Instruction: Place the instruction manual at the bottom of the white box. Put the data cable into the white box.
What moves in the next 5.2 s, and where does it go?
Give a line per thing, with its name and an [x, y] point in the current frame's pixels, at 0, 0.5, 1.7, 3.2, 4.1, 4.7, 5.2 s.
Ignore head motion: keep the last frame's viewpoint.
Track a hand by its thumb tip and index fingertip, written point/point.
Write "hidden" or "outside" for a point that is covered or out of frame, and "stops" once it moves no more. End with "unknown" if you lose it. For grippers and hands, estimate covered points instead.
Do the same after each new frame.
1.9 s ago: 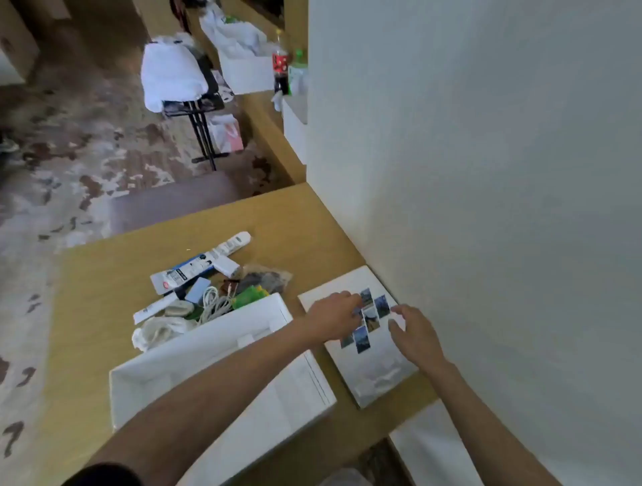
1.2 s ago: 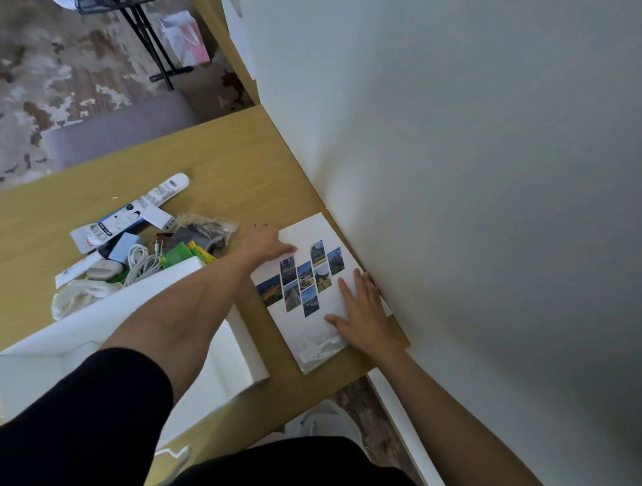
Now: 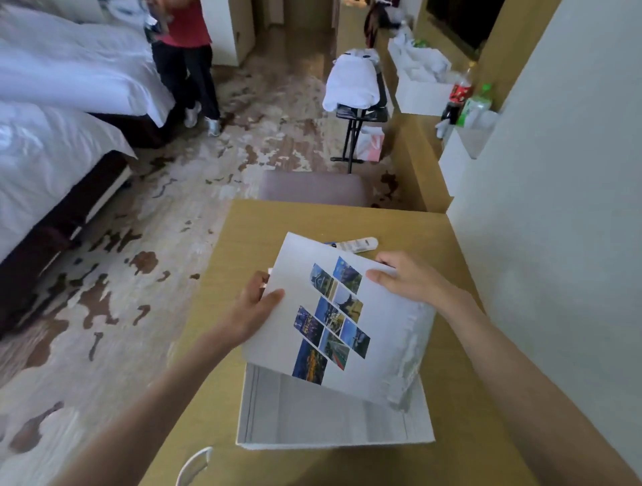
white manual with photo collage: [339, 321] [328, 374] [326, 389] stops
small coiled white cable: [326, 286] [326, 286] [326, 286] [327, 281] [262, 349] [286, 304] [302, 306]
coiled white cable with tie: [336, 293] [336, 293] [336, 293] [385, 250] [330, 351] [322, 329] [337, 325]
left hand: [280, 288]/[274, 287] [260, 323]/[247, 334] [303, 335]/[308, 330] [329, 286]/[318, 283] [278, 341]/[275, 328] [295, 307]/[300, 293] [317, 311]/[317, 300]
right hand: [369, 272]/[386, 280] [340, 328]/[349, 325] [338, 319]/[330, 313] [383, 249]/[384, 245] [333, 342]/[332, 344] [309, 304]/[307, 309] [342, 297]/[335, 308]

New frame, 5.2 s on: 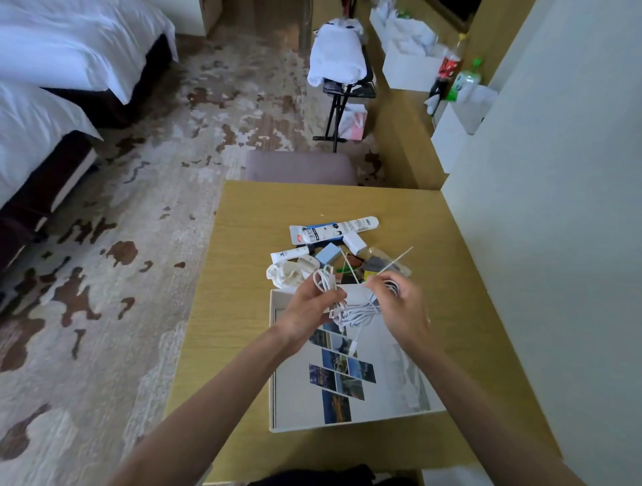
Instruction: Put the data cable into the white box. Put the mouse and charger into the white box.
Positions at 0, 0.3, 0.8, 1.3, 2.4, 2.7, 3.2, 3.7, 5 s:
small coiled white cable: [327, 289] [328, 291] [336, 312] [337, 318] [334, 323] [337, 322] [345, 325] stops
coiled white cable with tie: [363, 306] [371, 299] [396, 303] [395, 310] [349, 313] [352, 312] [348, 306] stops
white cloth pouch with bear: [289, 274] [289, 274] [289, 274] [289, 274] [289, 274] [289, 274] [289, 274] [292, 279] [308, 293]
left hand: [345, 293]/[344, 281] [343, 298]/[334, 274] [347, 322]/[343, 310] [344, 317]/[341, 293] [332, 328]/[330, 319] [333, 330]/[333, 312] [301, 269]/[311, 266] [271, 294]/[277, 270] [299, 312]/[298, 304]
right hand: [370, 277]/[364, 289] [366, 276]/[366, 285] [382, 277]/[386, 292] [403, 298]/[396, 307] [360, 322]/[360, 316] [368, 313]/[364, 304] [362, 265]/[357, 261] [308, 274]/[308, 269] [313, 284]/[313, 271]

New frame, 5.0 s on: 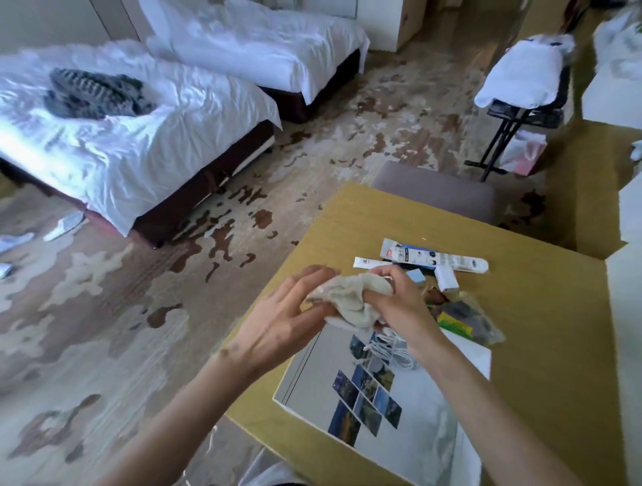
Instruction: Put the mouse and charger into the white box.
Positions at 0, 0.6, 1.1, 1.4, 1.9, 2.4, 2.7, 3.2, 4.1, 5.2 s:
white cloth pouch with bear: [351, 299] [344, 329] [330, 327] [336, 331] [343, 335] stops
light blue charger block: [414, 277] [414, 277] [414, 277] [414, 277] [414, 277] [416, 276] [408, 259] [338, 250] [303, 318] [352, 375]
light blue charger block: [369, 308] [369, 308] [369, 308] [369, 308] [369, 308] [369, 308] [369, 308] [366, 304] [365, 358] [316, 409]
left hand: [329, 309]/[331, 301] [333, 319]/[335, 286] [316, 303]/[326, 290] [322, 295]/[329, 284] [374, 272]/[379, 274] [418, 282]/[405, 268] [409, 266]/[398, 261] [340, 248]/[340, 254] [311, 320]/[318, 303] [358, 393]/[366, 365]
right hand: [354, 291]/[363, 280] [347, 326]/[347, 305] [359, 331]/[347, 310] [349, 326]/[347, 319] [442, 278]/[437, 279] [452, 310]/[449, 306] [403, 297]/[402, 291] [376, 301]/[377, 302] [354, 360]/[363, 340] [362, 377]/[358, 382]

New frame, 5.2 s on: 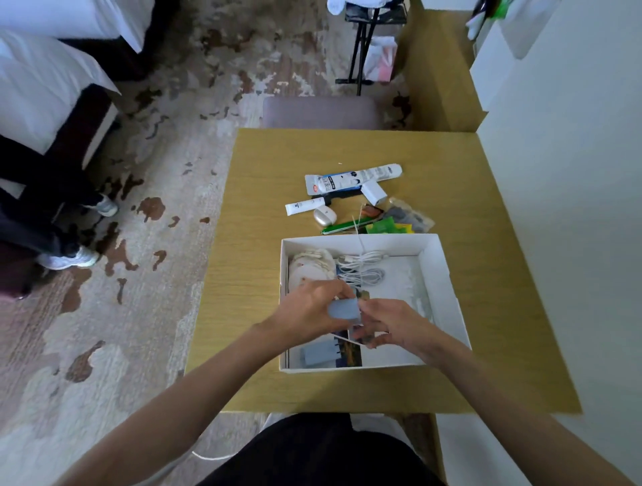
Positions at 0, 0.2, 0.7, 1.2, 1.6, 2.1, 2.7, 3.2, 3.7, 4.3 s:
light blue charger block: [344, 309] [360, 325] [371, 331] [359, 350] [344, 355] stops
light blue charger block: [321, 351] [321, 351] [324, 353] [322, 357] [309, 358] stops
small white oval mouse: [324, 215] [324, 215] [324, 215] [324, 215] [324, 215] [324, 215] [324, 215] [335, 209] [336, 242] [363, 311]
white charger block: [373, 192] [373, 192] [373, 192] [373, 192] [373, 192] [373, 192] [373, 192] [371, 189] [386, 186] [393, 324]
left hand: [357, 321]/[352, 294] [364, 342]/[361, 305] [336, 323]/[317, 319] [316, 323]/[297, 327] [308, 334]/[309, 343] [325, 243]/[333, 248] [321, 211]/[331, 202] [334, 212]/[337, 196] [351, 251]/[345, 222] [361, 326]/[361, 301]
right hand: [354, 305]/[349, 312] [366, 312]/[367, 314] [382, 314]/[382, 320] [360, 332]/[370, 343] [345, 340]/[347, 344] [354, 342]/[345, 341] [398, 196]/[392, 201] [371, 197]/[373, 188] [380, 190]/[391, 173] [387, 340]/[391, 322]

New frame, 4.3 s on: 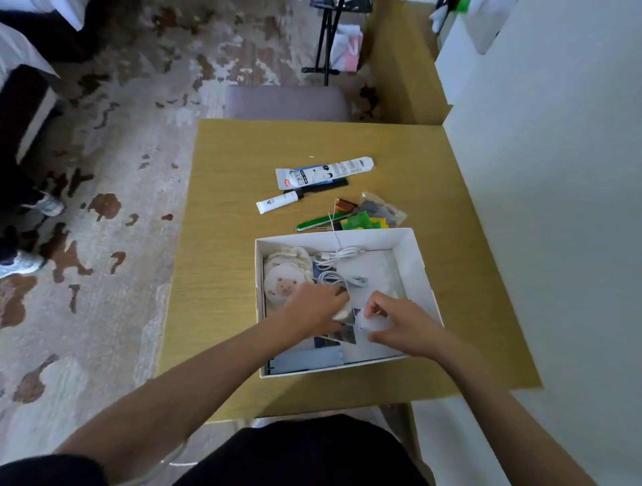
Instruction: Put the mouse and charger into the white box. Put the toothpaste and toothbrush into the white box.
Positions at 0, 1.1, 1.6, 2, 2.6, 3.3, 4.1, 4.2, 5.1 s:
small white oval mouse: [341, 309] [336, 310] [332, 329] stops
white charger block: [371, 321] [359, 349] stops
white tube with black cap: [279, 201] [279, 201] [279, 201] [279, 201] [289, 201] [283, 185] [314, 329] [315, 336] [308, 341]
green pen-shaped toothbrush: [321, 220] [321, 220] [321, 220] [321, 220] [316, 223] [310, 211] [350, 311] [344, 317] [345, 310]
left hand: [339, 324]/[338, 299] [335, 310]/[334, 297] [320, 297]/[324, 297] [304, 215]/[313, 221] [288, 209]/[281, 195] [290, 192]/[289, 184] [302, 337]/[309, 315] [304, 338]/[307, 319] [305, 230]/[311, 227]
right hand: [366, 337]/[369, 319] [359, 292]/[353, 277] [358, 287]/[356, 270] [381, 214]/[380, 210] [332, 213]/[326, 208] [319, 211]/[314, 206] [363, 320]/[357, 313] [362, 324]/[351, 318] [354, 294]/[344, 291]

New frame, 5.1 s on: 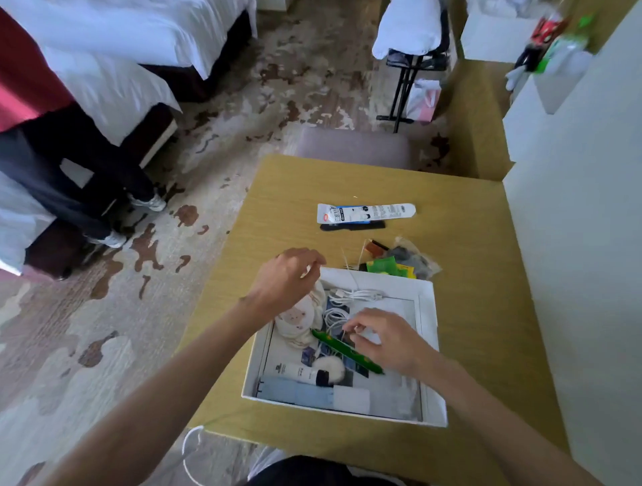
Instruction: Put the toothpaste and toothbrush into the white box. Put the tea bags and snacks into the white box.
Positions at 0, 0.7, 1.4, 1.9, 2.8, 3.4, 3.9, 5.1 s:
green Lipton tea bag: [382, 266] [380, 271] [376, 275] [361, 262] [352, 255] stops
mini red and white toothpaste tube: hidden hidden hidden [336, 263] [296, 221] [307, 354] hidden hidden
folded white cable with tie: [349, 285] [349, 285] [349, 285] [347, 265] [382, 192] [365, 336] [355, 326] [349, 321]
left hand: [315, 262]/[323, 260] [356, 251]/[358, 256] [340, 284]/[337, 276] [336, 262]/[338, 250] [299, 220]/[304, 219] [303, 350]/[311, 344] [322, 335]/[324, 320] [341, 326]/[341, 312]
right hand: [353, 336]/[344, 330] [381, 271]/[383, 253] [371, 269]/[377, 254] [353, 271]/[354, 244] [372, 199]/[367, 198] [363, 354]/[376, 344] [353, 345]/[364, 336] [352, 310]/[354, 320]

